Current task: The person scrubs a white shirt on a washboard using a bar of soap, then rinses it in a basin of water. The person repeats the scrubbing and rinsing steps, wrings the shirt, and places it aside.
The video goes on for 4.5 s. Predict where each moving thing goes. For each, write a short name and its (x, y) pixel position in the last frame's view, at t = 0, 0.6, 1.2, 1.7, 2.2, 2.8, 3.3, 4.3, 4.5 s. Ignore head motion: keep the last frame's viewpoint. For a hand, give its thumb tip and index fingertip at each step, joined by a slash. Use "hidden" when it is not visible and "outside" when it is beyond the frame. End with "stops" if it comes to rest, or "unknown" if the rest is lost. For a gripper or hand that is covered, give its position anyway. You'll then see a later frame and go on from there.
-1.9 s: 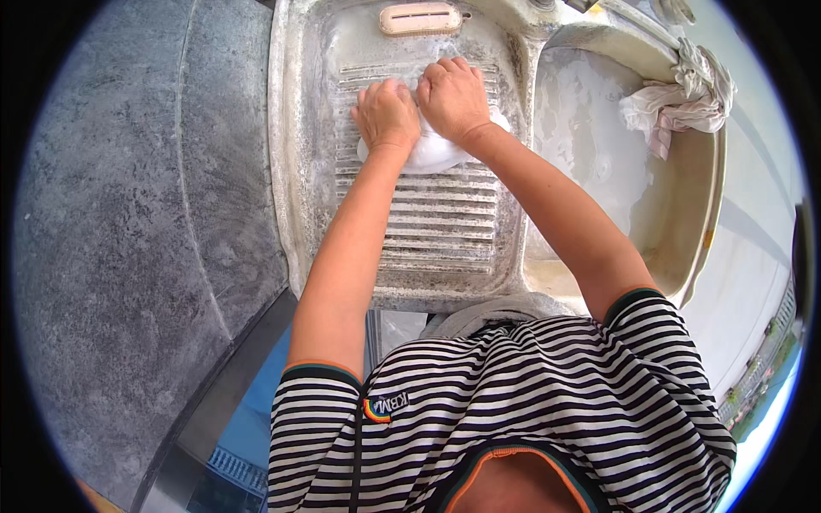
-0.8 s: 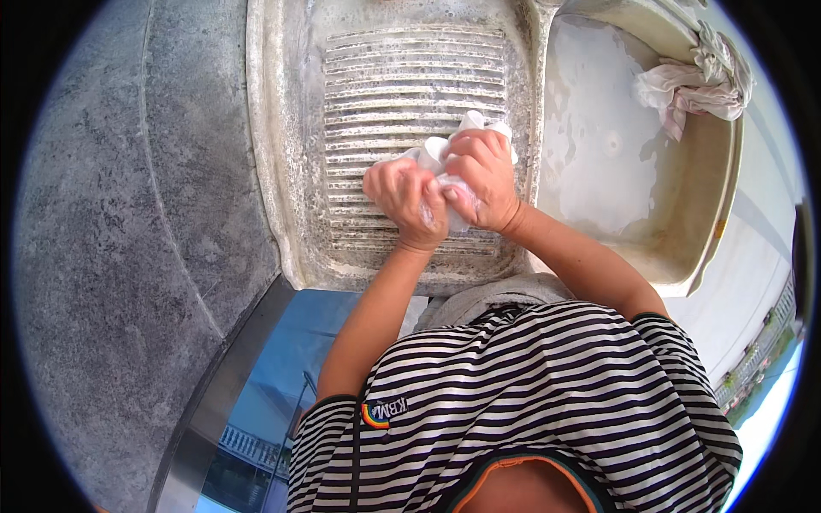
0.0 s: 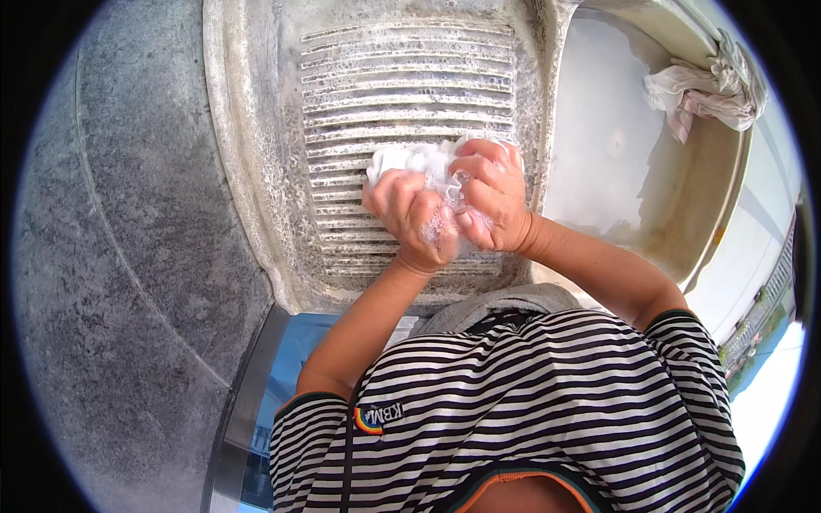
white shirt: (436, 173) (424, 147) (624, 162) (594, 167) (592, 172) (608, 174) (584, 171) (594, 131) (589, 140)
left hand: (456, 213)/(438, 201) (405, 77)/(399, 91) (614, 233)/(619, 220) (583, 202)/(573, 173) (552, 140)/(545, 125) (584, 123)/(578, 123) (564, 139)/(547, 129) (557, 120)/(527, 114) (537, 111)/(513, 101)
right hand: (454, 219)/(461, 193) (432, 96)/(429, 111) (667, 127)/(663, 128) (648, 146)/(645, 137) (640, 137)/(638, 129) (624, 107)/(631, 103) (626, 136)/(627, 122) (585, 175)/(595, 158) (648, 150)/(649, 144)

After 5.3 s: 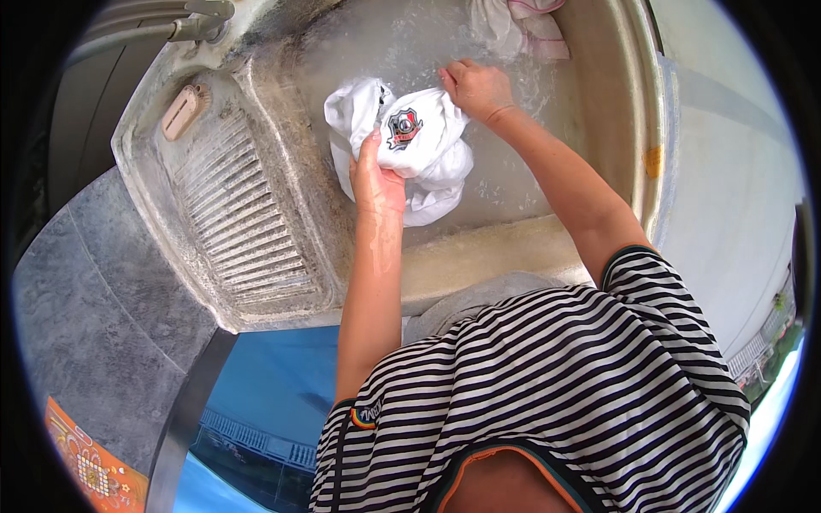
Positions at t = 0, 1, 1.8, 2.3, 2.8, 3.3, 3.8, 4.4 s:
white shirt: (408, 147) (424, 145) (440, 152) (444, 164) (421, 141) (436, 146) (421, 128) (421, 145)
left hand: (363, 131)/(378, 120) (363, 128)/(336, 125) (375, 144)/(359, 130) (372, 131)/(362, 122) (287, 112)/(265, 127) (321, 136)/(305, 138) (356, 104)/(334, 98) (331, 117)/(368, 93)
right hand: (439, 72)/(451, 77) (465, 82)/(468, 75) (482, 85)/(491, 78) (426, 120)/(408, 98) (445, 87)/(443, 57) (458, 86)/(446, 78) (436, 46)/(442, 33) (340, 187)/(342, 168)

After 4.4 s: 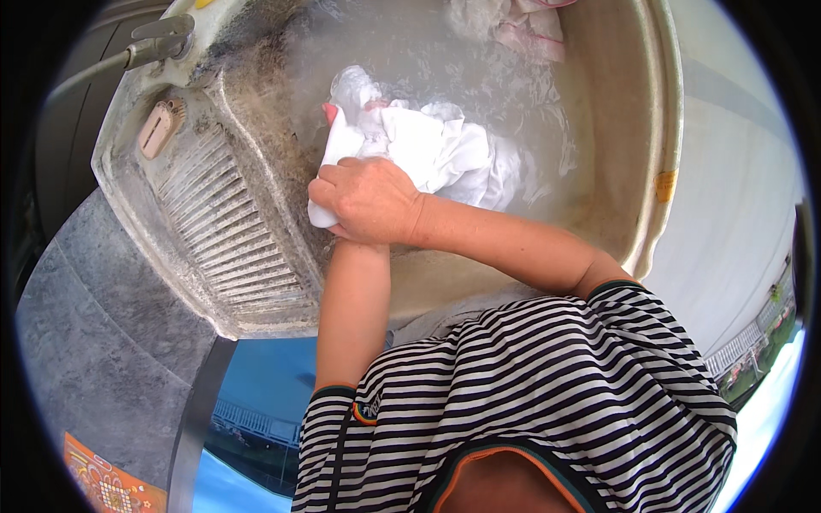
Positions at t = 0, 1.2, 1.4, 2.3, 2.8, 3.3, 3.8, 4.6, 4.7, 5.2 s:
white shirt: (417, 151) (344, 191) (227, 272) (412, 81) (365, 281) (185, 286) (231, 230) (246, 217) (240, 207) (246, 227)

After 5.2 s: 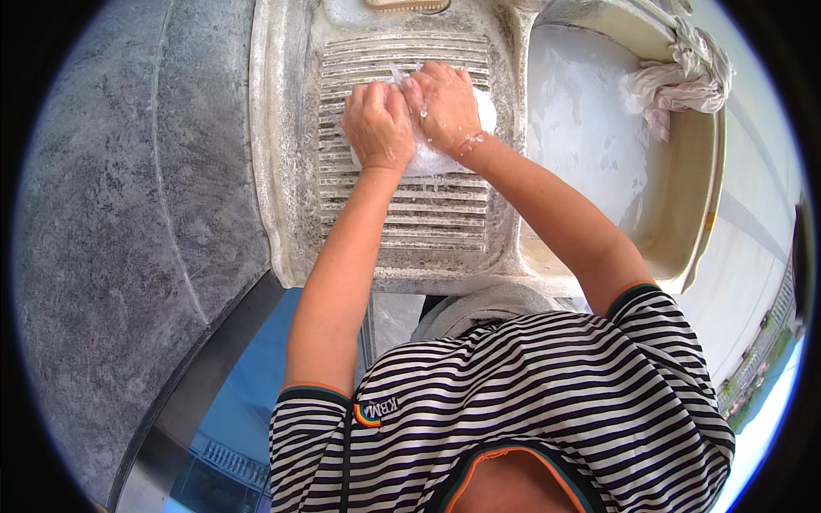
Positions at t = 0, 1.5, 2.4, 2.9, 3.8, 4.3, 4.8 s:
white shirt: (423, 135) (427, 78) (420, 119) (420, 87) (444, 141) (524, 156) (602, 162)
left hand: (397, 91)/(392, 97) (405, 51)/(387, 37) (402, 85)/(401, 76) (393, 25)/(388, 24) (421, 109)/(415, 118) (533, 157)/(500, 115) (577, 135)/(561, 106)
right hand: (403, 93)/(412, 95) (507, 19)/(483, 17) (411, 76)/(420, 72) (418, 26)/(429, 33) (432, 109)/(436, 114) (563, 110)/(559, 108) (667, 162)/(676, 157)

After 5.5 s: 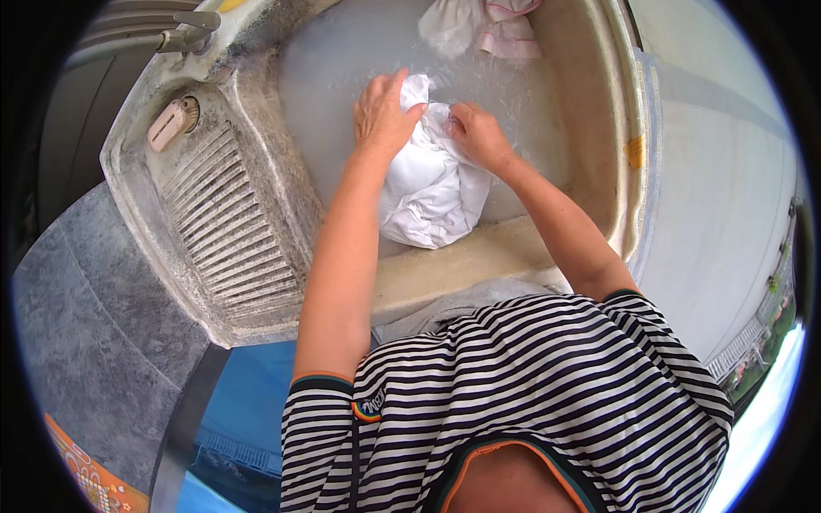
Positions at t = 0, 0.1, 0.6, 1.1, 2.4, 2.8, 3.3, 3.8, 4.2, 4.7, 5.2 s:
white shirt: (432, 173) (438, 167) (388, 159) (396, 174) (262, 109) (418, 126) (425, 157) (434, 176) (434, 155) (432, 166) (424, 178)
left hand: (415, 100)/(393, 77) (399, 120)/(388, 104) (371, 125)/(396, 117) (304, 132)/(348, 121) (36, 319)/(30, 254) (358, 204)/(354, 172) (364, 162)/(345, 131) (363, 141)/(351, 137) (327, 141)/(338, 133) (368, 126)/(393, 111) (312, 131)/(363, 117)
right hand: (448, 122)/(453, 116) (497, 90)/(504, 91) (305, 199)/(322, 183) (366, 153)/(377, 137) unknown

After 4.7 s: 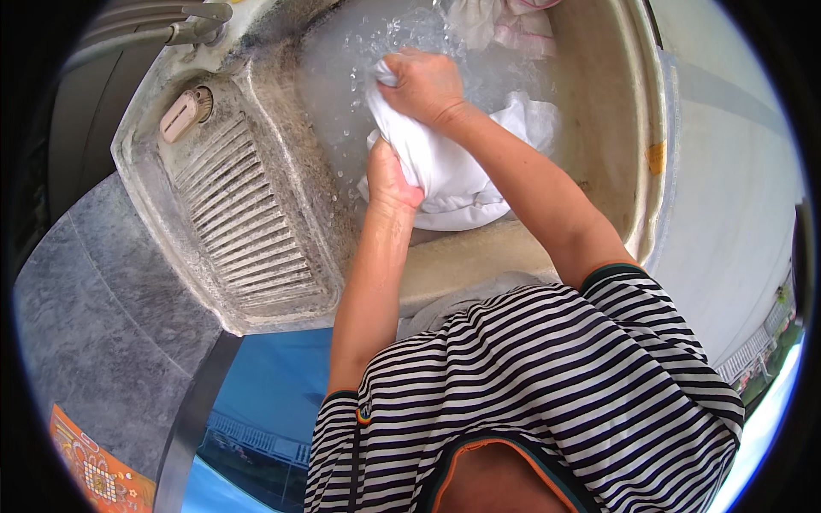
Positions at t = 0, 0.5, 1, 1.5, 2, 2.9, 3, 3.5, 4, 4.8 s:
white shirt: (449, 160) (441, 173) (434, 155) (430, 152) (436, 167) (458, 136) (473, 145) (434, 138) (448, 151) (281, 132)
left hand: (384, 119)/(410, 104) (327, 124)/(379, 109) (304, 140)/(343, 132) (346, 116)/(369, 111) (337, 125)/(378, 106) (381, 165)/(340, 157) (346, 152)/(350, 146) (321, 132)/(351, 122) (367, 141)/(403, 132) (86, 388)/(81, 315)
right hand: (381, 83)/(390, 76) (331, 255)/(329, 241) (419, 76)/(438, 63) (399, 76)/(405, 66) (320, 241)/(320, 232) (454, 58)/(453, 41) (396, 152)/(401, 139) (432, 41)/(443, 40) (344, 166)/(356, 162) unknown

